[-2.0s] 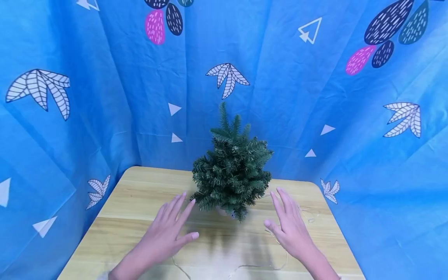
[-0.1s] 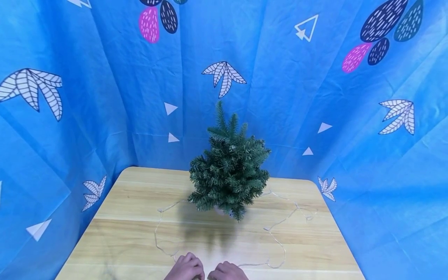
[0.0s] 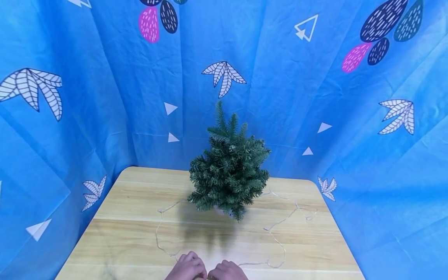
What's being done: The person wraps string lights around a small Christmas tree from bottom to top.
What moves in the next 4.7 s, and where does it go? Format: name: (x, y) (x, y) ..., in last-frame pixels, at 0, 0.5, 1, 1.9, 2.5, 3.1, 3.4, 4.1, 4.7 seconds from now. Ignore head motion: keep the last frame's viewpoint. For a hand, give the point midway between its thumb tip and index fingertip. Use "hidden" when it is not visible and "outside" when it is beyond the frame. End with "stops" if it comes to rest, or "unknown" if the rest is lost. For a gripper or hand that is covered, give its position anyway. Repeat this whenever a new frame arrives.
white string lights: (268, 230) (268, 230) (268, 230) (254, 217) (262, 209) (273, 201) (275, 197) (278, 195) (279, 197)
left hand: outside (207, 275) (198, 262) (184, 245) (175, 227) (176, 214) (181, 204) (197, 191) (201, 191)
right hand: outside (210, 274) (231, 251) (269, 219) (289, 209) (311, 201) (319, 200) (327, 202) (319, 203)

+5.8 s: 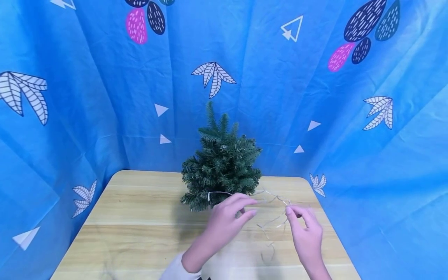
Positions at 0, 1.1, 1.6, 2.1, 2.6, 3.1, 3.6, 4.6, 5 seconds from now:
white string lights: (276, 198) (284, 200) (289, 196) (291, 196) (289, 194) (293, 201) (293, 193) (290, 175) (290, 170)
left hand: (255, 209) (282, 195) (286, 178) (285, 168) (278, 166) (284, 176) (291, 188) (288, 159) (286, 146)
right hand: (285, 210) (282, 210) (286, 213) (289, 219) (293, 224) (296, 207) (293, 198) (286, 195) (286, 192)

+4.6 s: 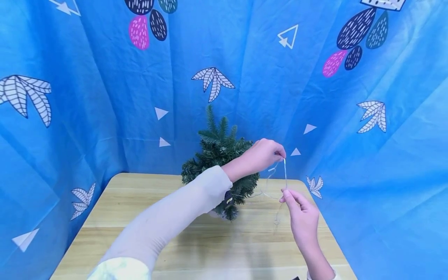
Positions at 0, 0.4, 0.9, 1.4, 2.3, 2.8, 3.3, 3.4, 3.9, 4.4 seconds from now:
white string lights: (286, 175) (285, 170) (278, 164) (278, 145) (260, 156) (256, 154) (254, 152) (253, 152) (252, 124) (251, 128)
left hand: (283, 160) (281, 148) (271, 128) (257, 117) (239, 111) (244, 112) (246, 118) (245, 119) (232, 104) (215, 98)
right hand: (282, 194) (282, 191) (276, 190) (277, 161) (254, 124) (248, 122) (247, 120) (245, 120) (252, 129) (257, 137)

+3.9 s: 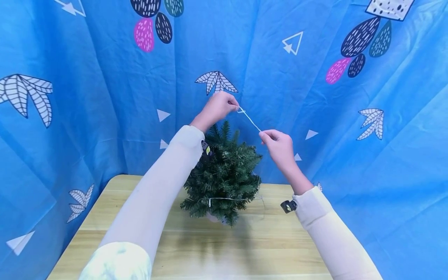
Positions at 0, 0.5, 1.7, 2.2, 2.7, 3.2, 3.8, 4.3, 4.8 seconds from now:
white string lights: (256, 128) (256, 133) (221, 151) (207, 169) (205, 177) (205, 178) (202, 173) (205, 171) (202, 185)
left hand: (236, 108) (219, 101) (174, 115) (170, 139) (170, 153) (175, 157) (175, 136) (182, 134) (173, 150)
right hand: (257, 134) (262, 142) (254, 183) (242, 200) (233, 209) (230, 218) (225, 216) (225, 216) (231, 220)

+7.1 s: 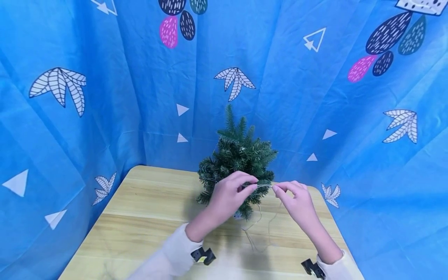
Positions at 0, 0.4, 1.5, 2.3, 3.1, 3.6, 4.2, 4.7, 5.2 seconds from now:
white string lights: (260, 185) (272, 184) (277, 183) (278, 177) (283, 168) (300, 162) (305, 159) (294, 162) (288, 150)
left hand: (255, 184) (272, 183) (271, 183) (269, 180) (283, 172) (312, 156) (312, 152) (312, 147) (299, 135)
right hand: (271, 189) (275, 186) (289, 183) (309, 172) (310, 161) (307, 156) (312, 155) (312, 148) (302, 142)

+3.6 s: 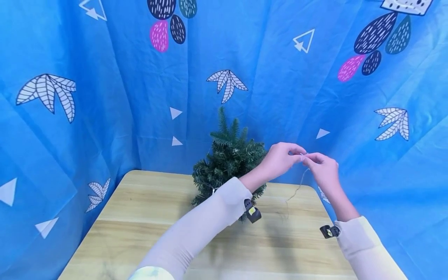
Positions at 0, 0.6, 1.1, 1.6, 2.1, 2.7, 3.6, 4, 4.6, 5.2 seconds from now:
white string lights: (293, 162) (298, 159) (287, 162) (281, 151) (272, 145) (262, 143) (250, 182) (250, 182) (246, 186) (244, 186)
left hand: (304, 155) (304, 152) (304, 147) (291, 135) (279, 125) (259, 111) (268, 123) (263, 119) (246, 103) (234, 99)
right hand: (300, 156) (304, 155) (304, 148) (295, 142) (289, 142) (282, 142) (267, 127) (266, 126) (266, 132) (259, 131)

